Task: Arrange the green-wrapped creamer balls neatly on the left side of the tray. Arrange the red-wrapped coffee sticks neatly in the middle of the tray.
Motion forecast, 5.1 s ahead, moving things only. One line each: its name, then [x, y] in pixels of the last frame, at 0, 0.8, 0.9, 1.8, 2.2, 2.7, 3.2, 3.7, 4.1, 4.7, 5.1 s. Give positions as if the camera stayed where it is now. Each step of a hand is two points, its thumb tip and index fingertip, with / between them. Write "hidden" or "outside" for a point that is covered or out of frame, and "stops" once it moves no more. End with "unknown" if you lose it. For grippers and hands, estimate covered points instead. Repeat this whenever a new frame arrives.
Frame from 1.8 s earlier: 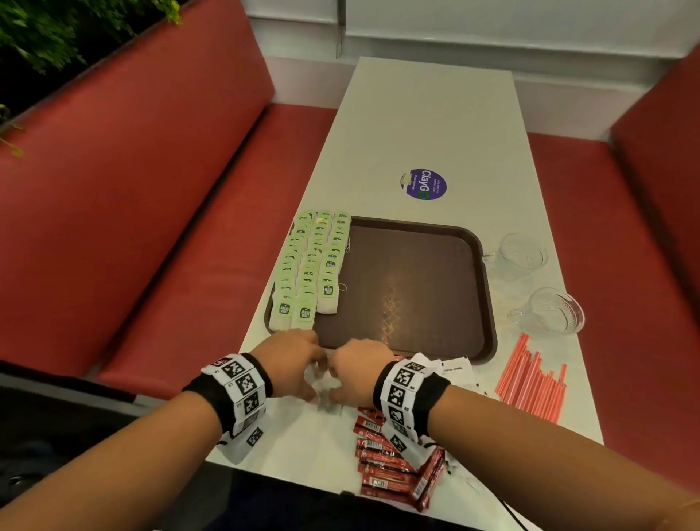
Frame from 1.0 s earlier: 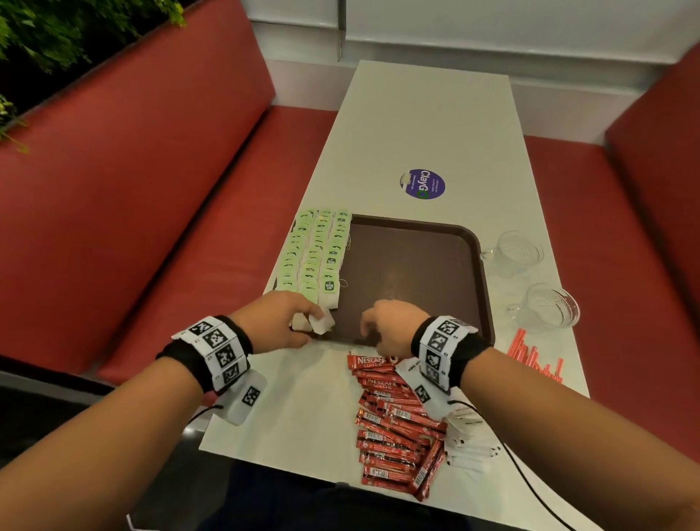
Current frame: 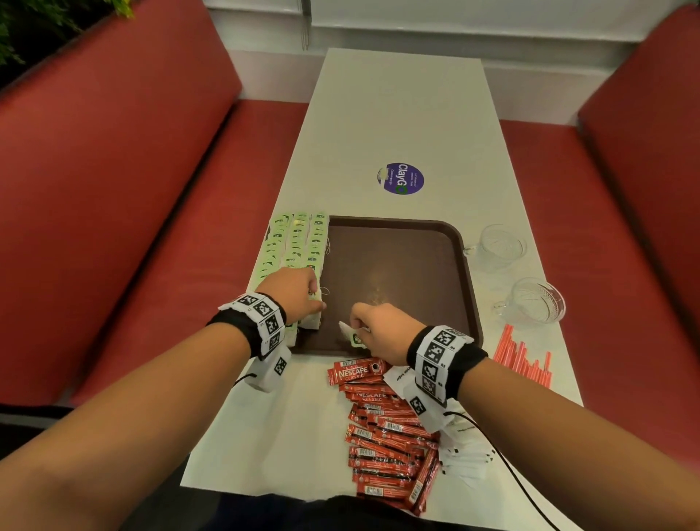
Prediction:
green-labelled white packet: [352, 335] [310, 324] stops
red Nescafe coffee stick: hidden hidden hidden hidden hidden hidden hidden hidden hidden [371, 367] [372, 334]
red Nescafe coffee stick: hidden hidden hidden hidden hidden hidden [373, 367] [382, 344] [410, 330] [414, 346] [397, 328]
red Nescafe coffee stick: [354, 373] [354, 373] [354, 373] [354, 373] [354, 373] [380, 366] [403, 368] [414, 331] [414, 326] [418, 343] [402, 326]
left hand: [322, 304]/[312, 291] [308, 326]/[303, 312] [309, 328]/[303, 308] [330, 312]/[318, 308] [358, 395]/[359, 378] [373, 370]/[372, 366] [368, 408]/[365, 387] [375, 350]/[368, 350] [386, 381]/[383, 378] [357, 372]/[363, 373] [368, 341]/[368, 336]
right hand: [363, 328]/[359, 331] [356, 347]/[355, 339] [360, 351]/[359, 350] [366, 347]/[359, 351] [393, 372]/[389, 363] [389, 372]/[374, 367] [389, 364]/[404, 376] [394, 324]/[389, 316] [393, 327]/[406, 342] [386, 366]/[402, 353] [380, 334]/[383, 338]

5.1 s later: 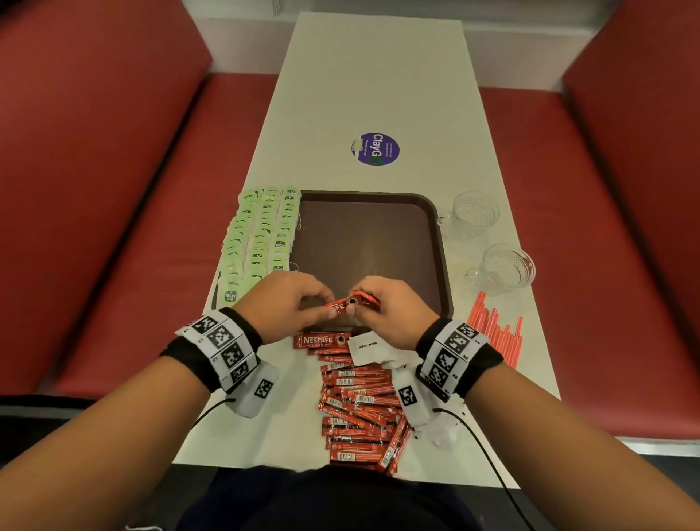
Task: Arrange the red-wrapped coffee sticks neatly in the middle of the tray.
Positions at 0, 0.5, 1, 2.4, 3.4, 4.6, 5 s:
red Nescafe coffee stick: [339, 305] [326, 231] [330, 213] hidden [325, 201] stops
red Nescafe coffee stick: [364, 298] [374, 233] [373, 225] [343, 220] [333, 233] hidden [330, 209]
red Nescafe coffee stick: [369, 296] [377, 233] [377, 225] [374, 219] [380, 228] [367, 230] [349, 235]
left hand: [335, 312]/[335, 307] [321, 230]/[324, 228] [317, 213]/[324, 210] [348, 231]/[347, 224] [324, 229]/[325, 229] [350, 229]/[357, 227] [327, 234]/[332, 232]
right hand: [347, 305]/[350, 308] [372, 236]/[361, 244] [368, 226]/[358, 232] [354, 233]/[353, 223] [370, 227]/[371, 230] [368, 237]/[371, 223] [367, 229]/[359, 221]

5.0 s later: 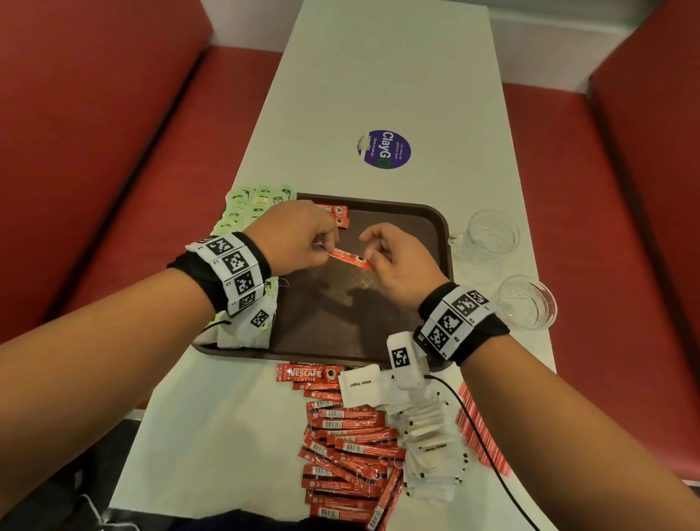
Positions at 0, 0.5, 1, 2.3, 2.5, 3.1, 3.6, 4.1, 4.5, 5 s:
red Nescafe coffee stick: [348, 257] [333, 248] [331, 246] [321, 226] stops
red Nescafe coffee stick: hidden hidden hidden hidden [326, 379] [324, 355] [345, 307] [321, 267] [328, 257] [335, 234]
red Nescafe coffee stick: [308, 372] [308, 372] [308, 372] [343, 367] [360, 357] [364, 350] [367, 316] [373, 281] [372, 278] [372, 264]
left hand: [322, 253]/[329, 254] [312, 243]/[321, 241] [317, 242]/[318, 239] [310, 360]/[311, 359] [321, 395]/[324, 379] [308, 354]/[316, 357] [342, 313]/[346, 311] [321, 263]/[322, 254] [309, 249]/[318, 250] [329, 218]/[328, 221]
right hand: [369, 251]/[360, 240] [355, 267]/[360, 248] [320, 375]/[320, 363] [370, 360]/[367, 365] [381, 363]/[373, 360] [340, 365]/[345, 357] [348, 320]/[356, 330] [374, 292]/[373, 289] [374, 291]/[373, 289] [374, 271]/[362, 283]

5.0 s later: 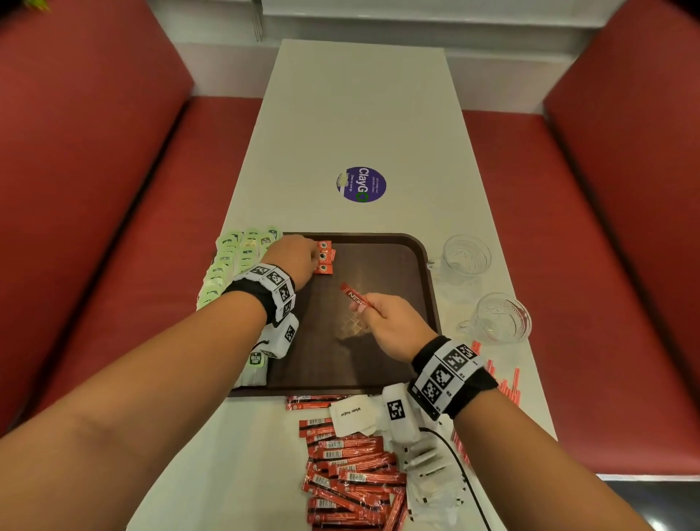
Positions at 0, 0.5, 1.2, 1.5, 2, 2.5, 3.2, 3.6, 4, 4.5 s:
red Nescafe coffee stick: [357, 297] [341, 309] [316, 299] [318, 280] [320, 277] [311, 277] stops
red Nescafe coffee stick: hidden hidden hidden hidden hidden hidden hidden [315, 445] [319, 396] [326, 366]
red Nescafe coffee stick: hidden [302, 402] [302, 402] [302, 402] [301, 409] [298, 409] [343, 401] [348, 407] [348, 387] [347, 363]
left hand: [314, 255]/[314, 257] [326, 302]/[327, 304] [309, 298]/[309, 293] [306, 282]/[310, 281] [310, 282]/[312, 282] [283, 355]/[286, 354] [322, 443]/[317, 426] [294, 427]/[291, 434] [295, 385]/[303, 384] [319, 361]/[322, 352]
right hand: [359, 302]/[350, 315] [351, 307]/[350, 316] [317, 413]/[321, 402] [329, 412]/[321, 405] [337, 423]/[323, 405] [322, 413]/[316, 410] [348, 396]/[355, 400] [339, 411]/[337, 404] [330, 379]/[349, 401] [340, 368]/[349, 375]

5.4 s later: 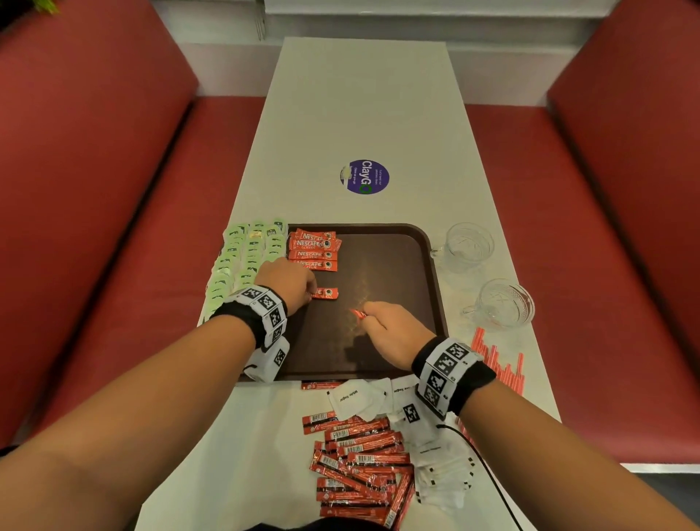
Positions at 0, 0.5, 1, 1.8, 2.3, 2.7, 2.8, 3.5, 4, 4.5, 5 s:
red Nescafe coffee stick: [323, 293] [324, 273] [315, 275] stops
red Nescafe coffee stick: [359, 314] [363, 311] [355, 308] [322, 288] [325, 282] [312, 281] stops
red Nescafe coffee stick: [324, 419] [324, 419] [324, 419] [324, 419] [324, 419] [324, 419] [324, 419] [320, 415] [307, 406] [315, 364] [320, 336]
red Nescafe coffee stick: hidden hidden hidden [352, 429] [352, 429] [352, 429] [352, 429] [344, 423] [344, 393] [341, 358] [343, 333]
left hand: [311, 292]/[313, 289] [312, 272]/[314, 271] [343, 303]/[343, 304] [314, 285]/[314, 283] [319, 283]/[318, 281] [327, 391]/[325, 390] [326, 418]/[322, 408] [305, 419]/[301, 409] [288, 402]/[290, 399] [297, 355]/[305, 361] [318, 340]/[316, 339]
right hand: [361, 315]/[366, 333] [367, 312]/[361, 311] [364, 309]/[360, 298] [356, 403]/[357, 386] [366, 445]/[362, 425] [365, 443]/[362, 419] [365, 444]/[364, 421] [360, 423]/[364, 423] [352, 405]/[359, 402] [333, 370]/[333, 360] [330, 336]/[333, 343]

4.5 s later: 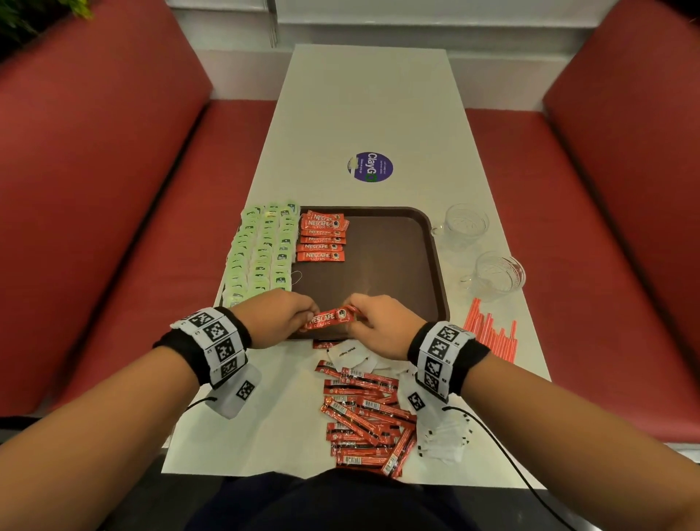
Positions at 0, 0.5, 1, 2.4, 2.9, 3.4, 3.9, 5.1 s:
red Nescafe coffee stick: [327, 319] [332, 294] [333, 271] [328, 257] stops
red Nescafe coffee stick: [351, 312] [353, 291] [366, 272] [353, 288] [327, 276] [332, 267] [322, 271] [322, 271]
red Nescafe coffee stick: [334, 371] [334, 371] [334, 371] [334, 371] [334, 371] [334, 371] [334, 371] [349, 325]
red Nescafe coffee stick: [370, 378] [370, 378] [370, 378] [370, 378] [370, 378] [358, 375] [357, 362] [374, 318]
left hand: [311, 313]/[318, 319] [330, 299]/[328, 299] [321, 269]/[317, 266] [345, 292]/[346, 289] [320, 277]/[316, 272] [325, 265]/[325, 265] [342, 351]/[338, 347] [345, 327]/[350, 322]
right hand: [343, 323]/[343, 316] [341, 295]/[344, 301] [354, 277]/[358, 276] [357, 291]/[353, 278] [359, 351]/[367, 346] [366, 386]/[366, 370] [372, 373]/[380, 370] [363, 325]/[362, 328]

